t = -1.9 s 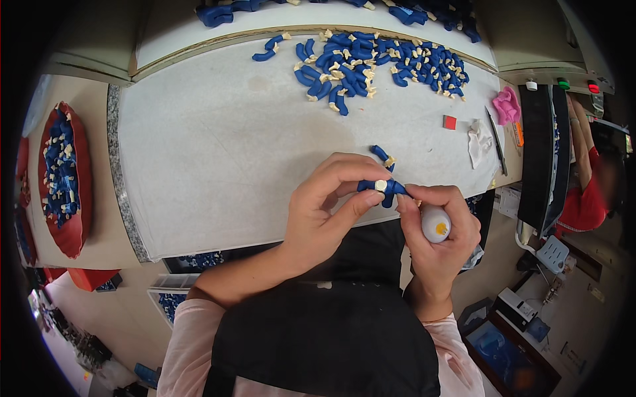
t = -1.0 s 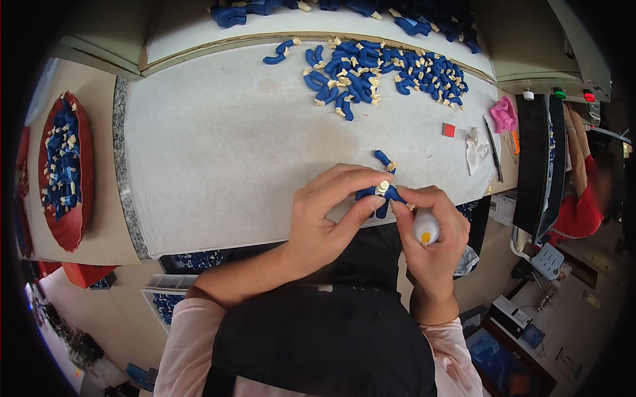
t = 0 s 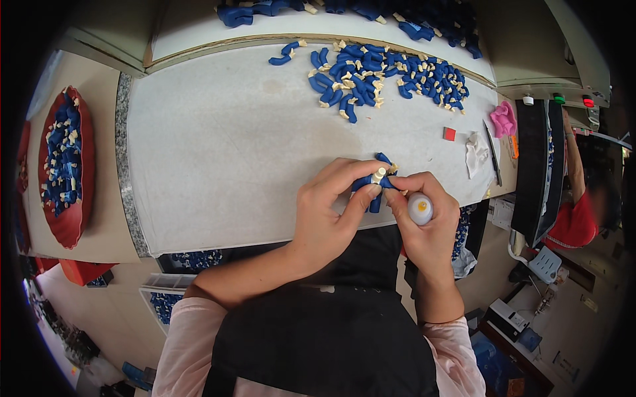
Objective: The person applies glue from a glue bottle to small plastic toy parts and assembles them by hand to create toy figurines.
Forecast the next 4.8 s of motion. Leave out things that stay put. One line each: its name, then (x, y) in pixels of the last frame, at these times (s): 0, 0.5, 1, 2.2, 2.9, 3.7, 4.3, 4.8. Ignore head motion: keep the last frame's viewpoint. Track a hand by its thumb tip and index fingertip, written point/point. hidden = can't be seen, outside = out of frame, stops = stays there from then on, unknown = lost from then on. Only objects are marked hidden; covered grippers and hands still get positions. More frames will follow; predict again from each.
glue bottle with yellow nozzle: (419, 208) (418, 209) (418, 209) (419, 249) (397, 194) (444, 218) (438, 218) (445, 224)
blue suited figurine with two arms: (376, 190) (376, 189) (377, 189) (394, 207) (170, 113) stops
interlocked pair of blue toy arms: (388, 163) (388, 163) (388, 163) (388, 163) (388, 169) (437, 206) (437, 209) (437, 211)
left hand: (371, 189)/(379, 167) (371, 188)/(379, 166) (370, 188)/(381, 167) (374, 186)/(394, 180) (185, 101)/(184, 69) (419, 197)/(424, 190) (422, 204)/(435, 192) (419, 207)/(437, 194)
right hand: (389, 195)/(398, 186) (391, 192)/(396, 185) (390, 192)/(395, 186) (376, 231)/(410, 210) (384, 188)/(397, 167) (438, 212)/(432, 207) (436, 210)/(425, 208) (433, 220)/(432, 209)

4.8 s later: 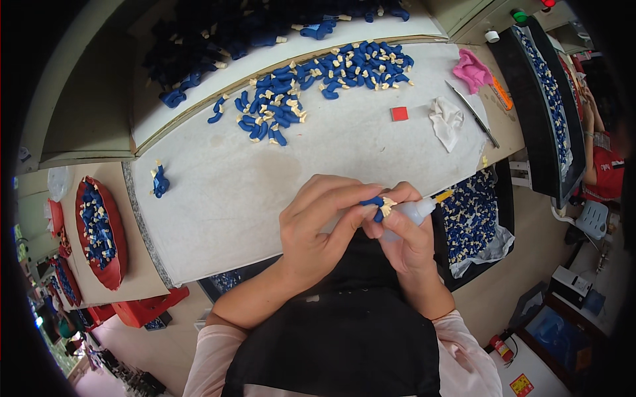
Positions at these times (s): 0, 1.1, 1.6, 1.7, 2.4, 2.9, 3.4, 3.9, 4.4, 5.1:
glue bottle with yellow nozzle: (408, 215) (417, 218) (423, 225) (423, 227) (414, 220) (407, 193) (405, 177) (397, 196) (405, 209) (396, 213)
interlocked pair of blue toy arms: (380, 206) (387, 205) (385, 200) (385, 199) (375, 197) hidden (79, 155) (104, 126) hidden hidden
blue suited figurine body: hidden hidden hidden hidden hidden hidden hidden hidden (172, 95) (265, 180)
left hand: (365, 206)/(374, 188) (372, 204)/(381, 187) (367, 200)/(373, 188) (366, 202)/(373, 189) (361, 208)/(360, 189) unknown
right hand: (390, 215)/(389, 203) (393, 223)/(391, 193) (384, 222)/(396, 189) (384, 222)/(395, 192) (382, 212)/(383, 186) (376, 186)/(375, 172) (373, 168)/(372, 155) (365, 188)/(369, 173) (369, 208)/(378, 177) (362, 215)/(370, 176)

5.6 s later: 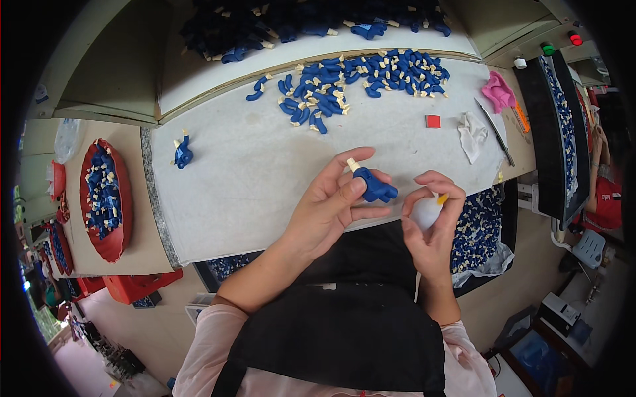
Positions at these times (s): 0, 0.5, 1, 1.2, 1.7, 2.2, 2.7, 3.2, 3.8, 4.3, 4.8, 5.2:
glue bottle with yellow nozzle: (426, 211) (457, 229) (435, 261) (428, 260) (424, 259) (421, 257) (418, 257) (418, 256) (420, 256) (420, 256) (429, 255) (427, 124)
blue suited figurine body: (372, 185) (371, 195) (380, 204) (379, 204) (378, 204) (374, 198) (369, 191) (371, 194) (378, 204) (378, 202) (377, 199) (351, 187)
left hand: (361, 180)/(378, 161) (356, 189)/(379, 169) (364, 196)/(386, 176) (364, 197)/(386, 176) (363, 198)/(384, 177) (364, 196)/(380, 171) (361, 194)/(375, 165) (361, 190)/(381, 167) (365, 194)/(387, 177) unknown
right hand: (405, 219)/(431, 182) (430, 237)/(461, 210) (401, 277)/(449, 250) (396, 272)/(443, 253) (389, 272)/(434, 254) (387, 266)/(429, 249) (385, 264)/(428, 250) (386, 265)/(426, 248) (389, 265)/(430, 246) (389, 263)/(430, 245) (391, 264)/(437, 245) (403, 127)/(419, 110)

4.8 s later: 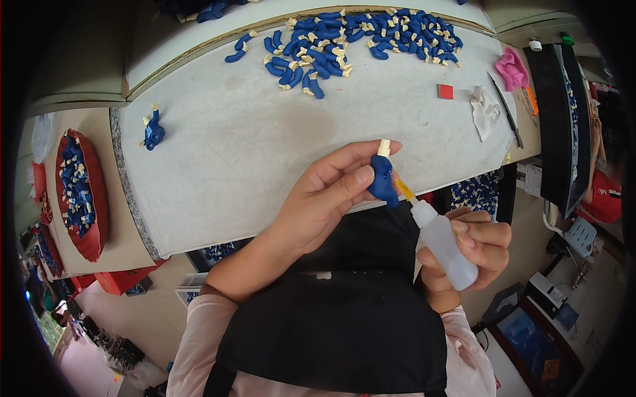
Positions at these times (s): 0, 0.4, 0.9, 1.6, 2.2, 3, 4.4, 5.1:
glue bottle with yellow nozzle: (446, 248) (441, 94) (433, 103) (463, 196) (453, 219) (432, 236) (411, 243) (407, 245)
blue suited figurine body: (384, 178) (353, 163) (341, 159) (376, 176) (384, 182) (382, 183) (378, 192) (375, 193)
single blue toy arm: hidden hidden (399, 86) (414, 186) (404, 183) (392, 187) (372, 194) (369, 195)
left hand: (369, 169)/(389, 146) (331, 155)/(358, 128) (319, 154)/(345, 127) (360, 171)/(382, 145) (372, 177)/(387, 153) (373, 186)/(384, 158) (361, 179)/(384, 155) (360, 183)/(382, 160)
right hand: (401, 257)/(456, 237) (414, 95)/(434, 77) (399, 104)/(395, 71) (411, 196)/(431, 180) (400, 194)/(420, 194) (397, 193)/(404, 188) (375, 216)/(393, 199) (371, 212)/(386, 200)

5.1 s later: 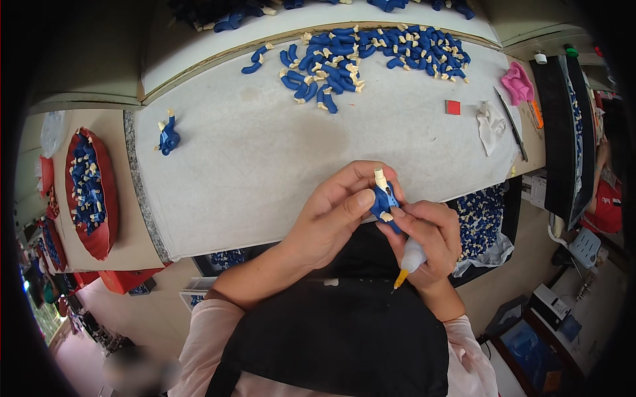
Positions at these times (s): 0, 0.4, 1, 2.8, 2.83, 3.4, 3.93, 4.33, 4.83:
glue bottle with yellow nozzle: (413, 255) (413, 256) (497, 163) (496, 209) (491, 208) (430, 192) (430, 218) (419, 210) (477, 201)
blue suited figurine body: (385, 204) (384, 207) (383, 192) (391, 197) (390, 198) (376, 194) (381, 198) (381, 202) (380, 194)
single blue toy arm: (379, 206) (378, 208) (376, 197) (377, 196) (377, 197) (362, 194) (375, 205) (371, 201) (367, 195)
crumpled white tissue: (490, 126) (490, 126) (490, 126) (454, 179) (441, 178) (402, 200) (394, 230) (389, 228) (421, 216)
left hand: (371, 194)/(392, 173) (370, 195)/(393, 175) (367, 188)/(383, 167) (367, 180)/(392, 159) (368, 181)/(393, 160) (354, 178)/(376, 153) (371, 187)/(393, 169) (378, 196)/(395, 176) (361, 176)/(387, 157)
right hand: (380, 222)/(395, 211) (379, 225)/(395, 212) (489, 156)/(495, 144) (476, 187)/(483, 179) (467, 191)/(475, 181) (414, 193)/(415, 172) (392, 210)/(397, 198) (392, 210)/(398, 204) (435, 199)/(450, 193)

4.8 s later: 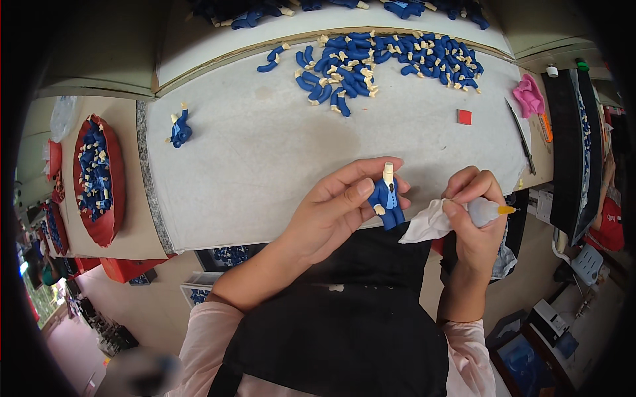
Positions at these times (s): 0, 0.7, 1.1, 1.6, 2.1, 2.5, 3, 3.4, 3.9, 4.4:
glue bottle with yellow nozzle: (483, 211) (426, 218) (538, 173) (478, 136) (482, 141) (485, 175) (480, 176) (477, 176) (475, 184) (461, 180)
blue suited figurine body: (388, 199) (391, 192) (382, 191) (381, 200) (382, 210) (394, 265) (423, 386) (422, 388) (379, 186) (382, 197)
single blue toy arm: (375, 199) (371, 196) (369, 194) (370, 194) (370, 201) (380, 268) (375, 233) (371, 208) (366, 181) (370, 193)
crumpled white tissue: (427, 223) (397, 218) (500, 169) (513, 144) stops
small red square pad: (464, 117) (464, 117) (464, 117) (464, 117) (461, 128) (458, 157) (457, 155) (454, 154) (448, 168) (424, 170)
left hand: (370, 180)/(397, 163) (384, 196)/(399, 168) (364, 177)/(386, 153) (362, 175)/(391, 156) (368, 181)/(397, 158) (388, 243)/(423, 204) outside/(466, 389) outside/(462, 382) (365, 159)/(383, 133) (374, 168)/(394, 148)
right hand: (441, 207)/(457, 202) (398, 211)/(408, 201) (512, 156)/(522, 152) (464, 130)/(468, 108) (464, 134)/(468, 125) (453, 161)/(460, 153) (452, 159)/(461, 152) (448, 158)/(457, 151) (440, 175)/(451, 165) (418, 180)/(429, 163)

